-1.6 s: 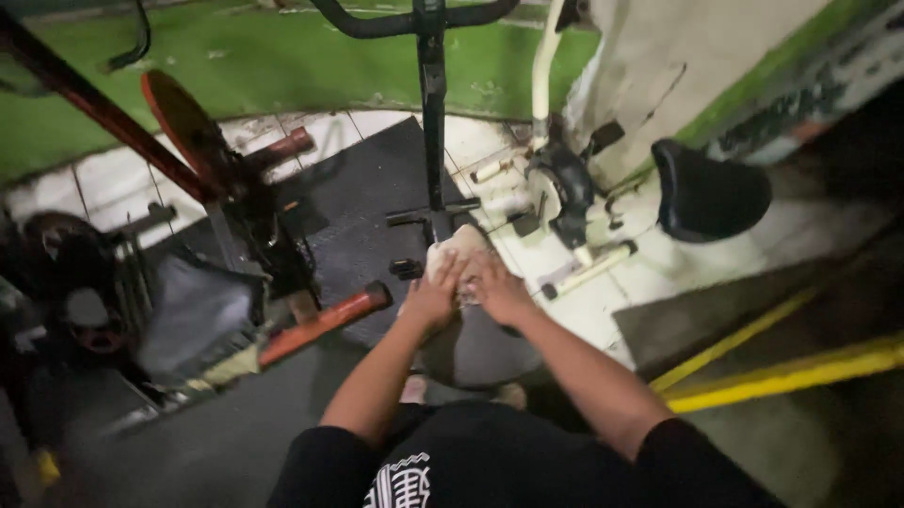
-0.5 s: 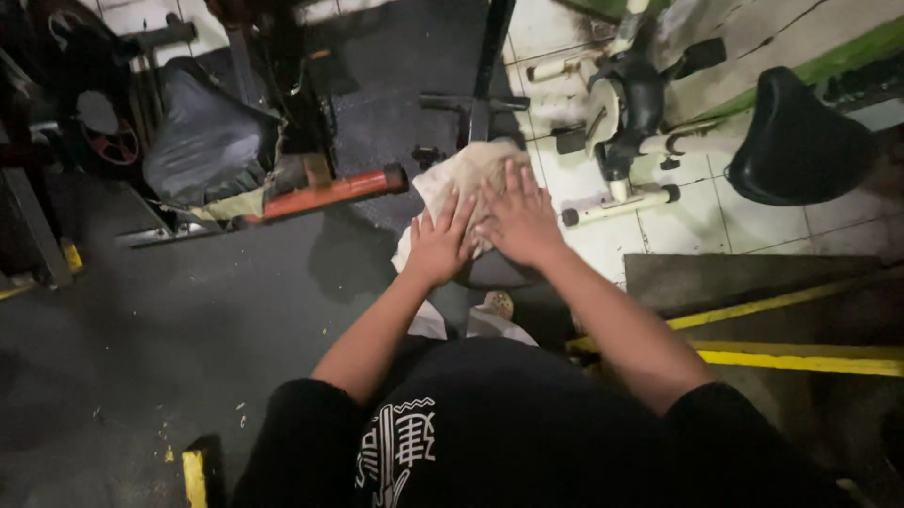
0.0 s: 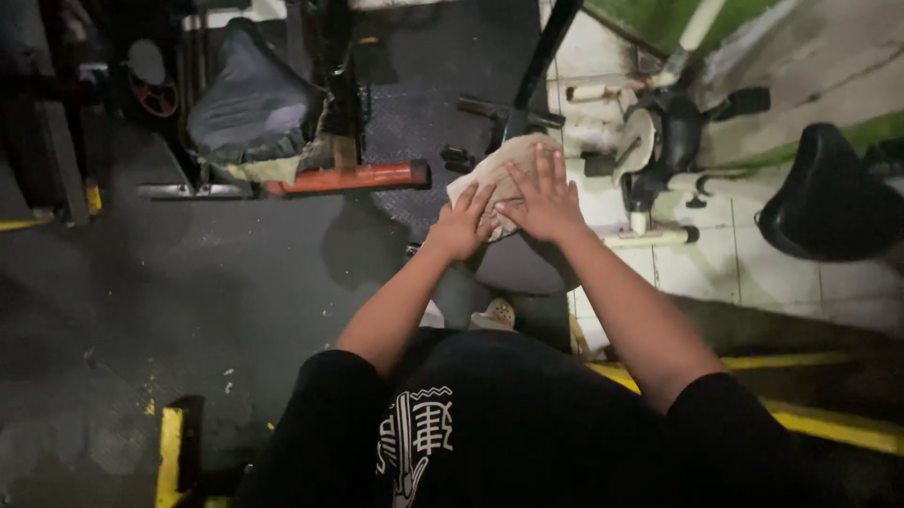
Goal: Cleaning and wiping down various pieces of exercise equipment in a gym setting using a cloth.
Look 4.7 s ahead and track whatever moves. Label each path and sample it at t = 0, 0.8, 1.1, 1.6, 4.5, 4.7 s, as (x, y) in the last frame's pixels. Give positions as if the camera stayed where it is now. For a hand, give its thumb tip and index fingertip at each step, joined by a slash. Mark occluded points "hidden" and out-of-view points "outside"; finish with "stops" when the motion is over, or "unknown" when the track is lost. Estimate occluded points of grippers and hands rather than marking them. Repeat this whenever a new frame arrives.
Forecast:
beige cleaning cloth: (503, 178) (513, 201) (525, 191) (494, 95) (468, 133) (466, 140)
left hand: (496, 225)/(491, 185) (516, 243)/(523, 197) (515, 240)/(517, 191) (492, 151)/(484, 106) unknown
right hand: (499, 211)/(510, 164) (549, 276)/(547, 200) (553, 277)/(540, 195) (548, 161)/(514, 94) (494, 165)/(497, 117) (499, 170)/(498, 119)

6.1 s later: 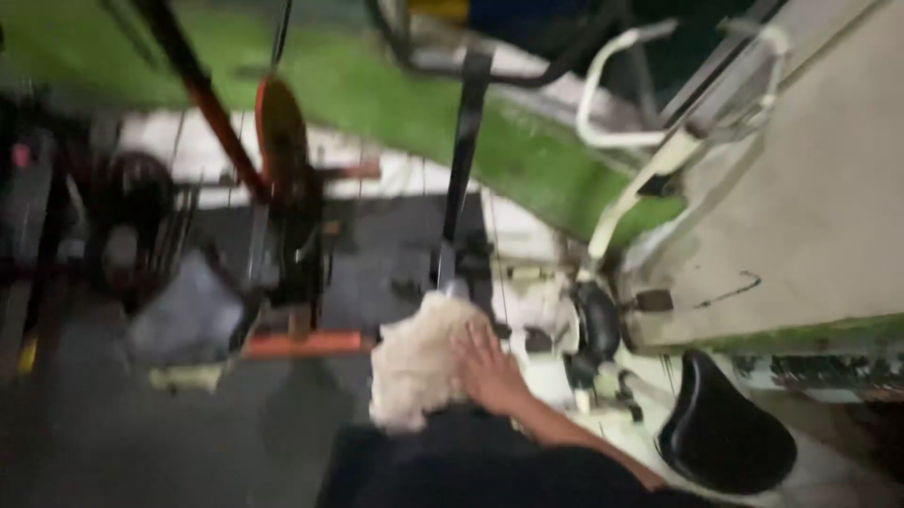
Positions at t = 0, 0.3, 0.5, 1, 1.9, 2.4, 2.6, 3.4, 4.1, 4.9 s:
beige cleaning cloth: (427, 358) (424, 397) (426, 395) (415, 399) (426, 423) (438, 369) (440, 382) (429, 365) (435, 390) (446, 382)
right hand: (456, 383)/(455, 341) (454, 422)/(456, 376) (457, 424)/(457, 376) (444, 428)/(444, 378) (450, 409)/(447, 380) (464, 380)/(458, 343) (456, 397)/(457, 355) (467, 416)/(469, 392) (467, 431)/(457, 385) (432, 415)/(441, 374)

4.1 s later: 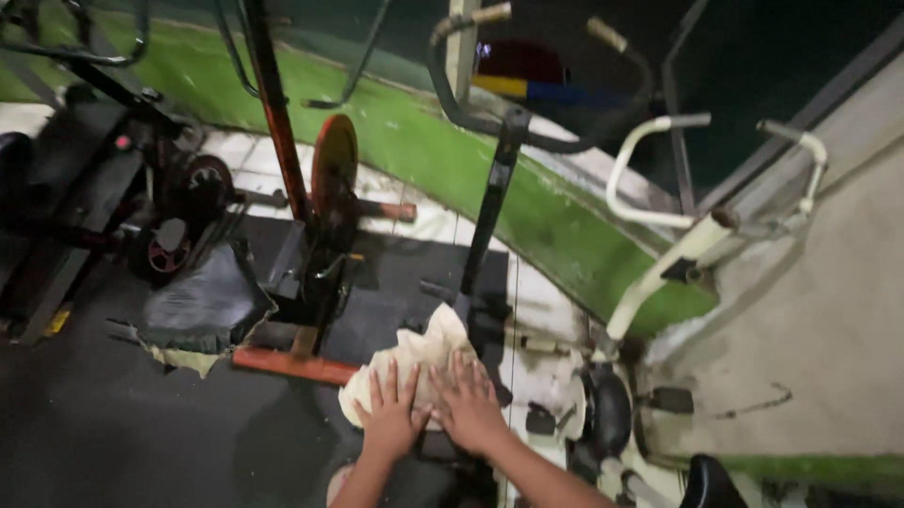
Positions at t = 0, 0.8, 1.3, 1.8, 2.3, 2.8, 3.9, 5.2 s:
beige cleaning cloth: (412, 370) (425, 367) (434, 369) (420, 361) (423, 363) (421, 354) (402, 374) (495, 164)
left hand: (430, 411)/(416, 367) (405, 397)/(408, 365) (410, 423)/(421, 380) (423, 407)/(418, 366) (426, 408)/(418, 369) (405, 399)/(405, 358) (395, 396)/(389, 380) (503, 207)/(476, 162)
right hand: (433, 413)/(433, 369) (405, 392)/(422, 357) (418, 427)/(437, 386) (436, 403)/(435, 359) (434, 402)/(431, 360) (415, 391)/(423, 351) (418, 384)/(413, 356) (493, 195)/(501, 142)

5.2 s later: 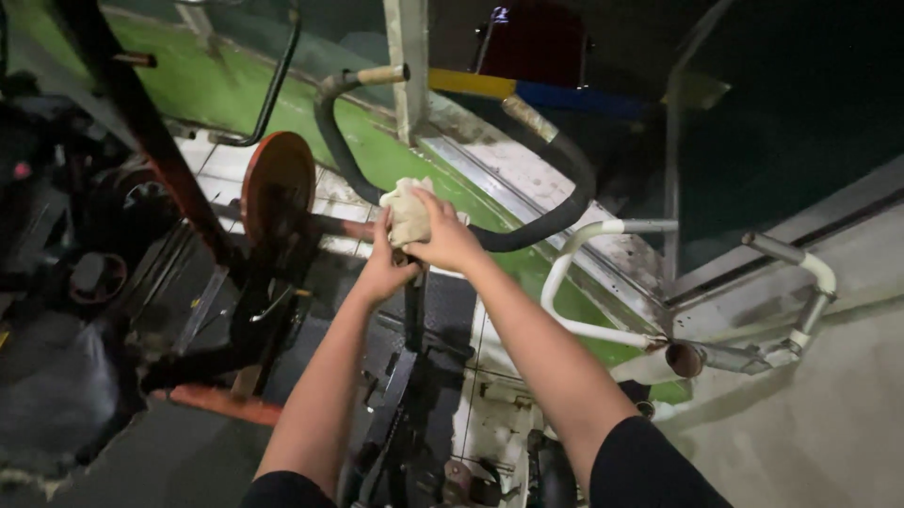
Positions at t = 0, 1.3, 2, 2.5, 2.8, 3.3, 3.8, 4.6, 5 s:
beige cleaning cloth: (411, 212) (422, 209) (357, 312) outside outside outside outside outside outside
left hand: (423, 263)/(391, 206) (417, 248)/(408, 207) (349, 367)/(342, 316) outside outside outside outside outside (357, 497)/(326, 465)
right hand: (407, 252)/(416, 186) (396, 251)/(433, 189) (369, 359)/(374, 299) outside outside outside outside/(282, 506) outside/(289, 503) (370, 456)/(352, 419)

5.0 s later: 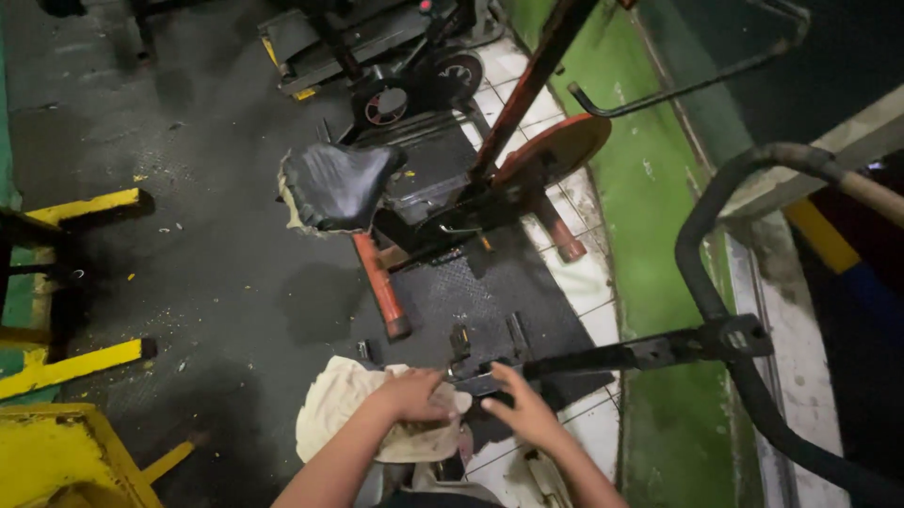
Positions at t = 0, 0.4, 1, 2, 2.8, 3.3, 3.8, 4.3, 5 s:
beige cleaning cloth: (370, 412) (361, 385) (361, 385) (361, 385) (361, 385) (361, 385) (398, 401) (395, 394) (418, 376)
left hand: (454, 419)/(446, 368) (466, 419)/(461, 370) (633, 350)/(678, 294) (664, 315)/(717, 268) (628, 270)/(674, 243) (586, 275)/(624, 233) (441, 413)/(460, 360) (443, 386)/(464, 356) (464, 368)/(467, 344)
right hand: (486, 404)/(495, 363) (558, 389)/(563, 362) (717, 362)/(788, 340) (679, 319)/(727, 295) (653, 292)/(700, 268) (643, 289)/(693, 269) (606, 319)/(667, 291) (478, 445)/(490, 416) (447, 393)/(474, 365)

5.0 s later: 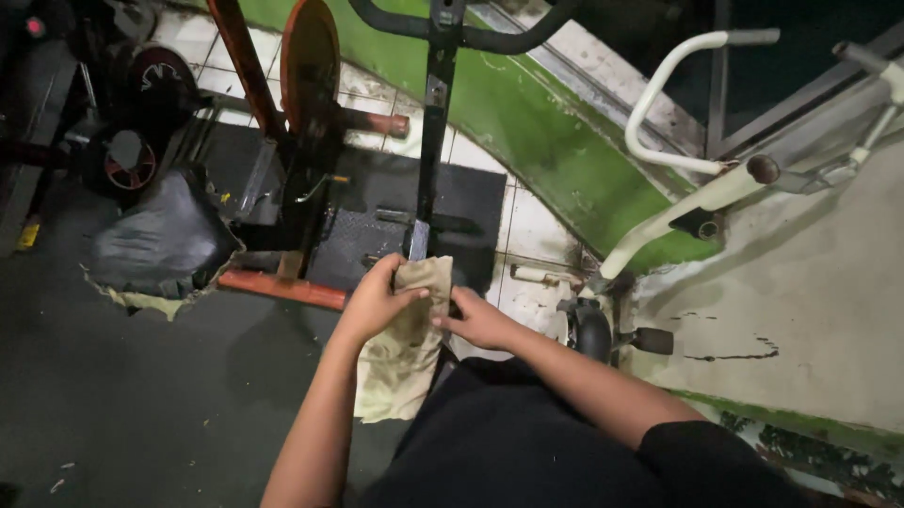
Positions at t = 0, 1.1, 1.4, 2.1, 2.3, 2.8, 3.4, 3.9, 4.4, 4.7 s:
beige cleaning cloth: (403, 336) (369, 282) (409, 229) (399, 194) (386, 202) (394, 225) (351, 240) (389, 216) (385, 120) (439, 56)
left hand: (426, 294)/(409, 278) (313, 241)/(305, 238) (346, 200)/(322, 206) (396, 200)/(377, 178) (379, 213)/(358, 192) (348, 234)/(351, 245) (344, 246)/(333, 236) (381, 223)/(304, 219) (386, 118)/(312, 85) (439, 74)/(376, 11)
right hand: (435, 322)/(431, 285) (384, 272)/(371, 247) (425, 187)/(394, 156) (409, 142)/(384, 124) (402, 156)/(381, 141) (399, 209)/(366, 189) (407, 229)/(369, 197) (402, 207)/(366, 155) (405, 110)/(377, 40) (452, 49)/outside

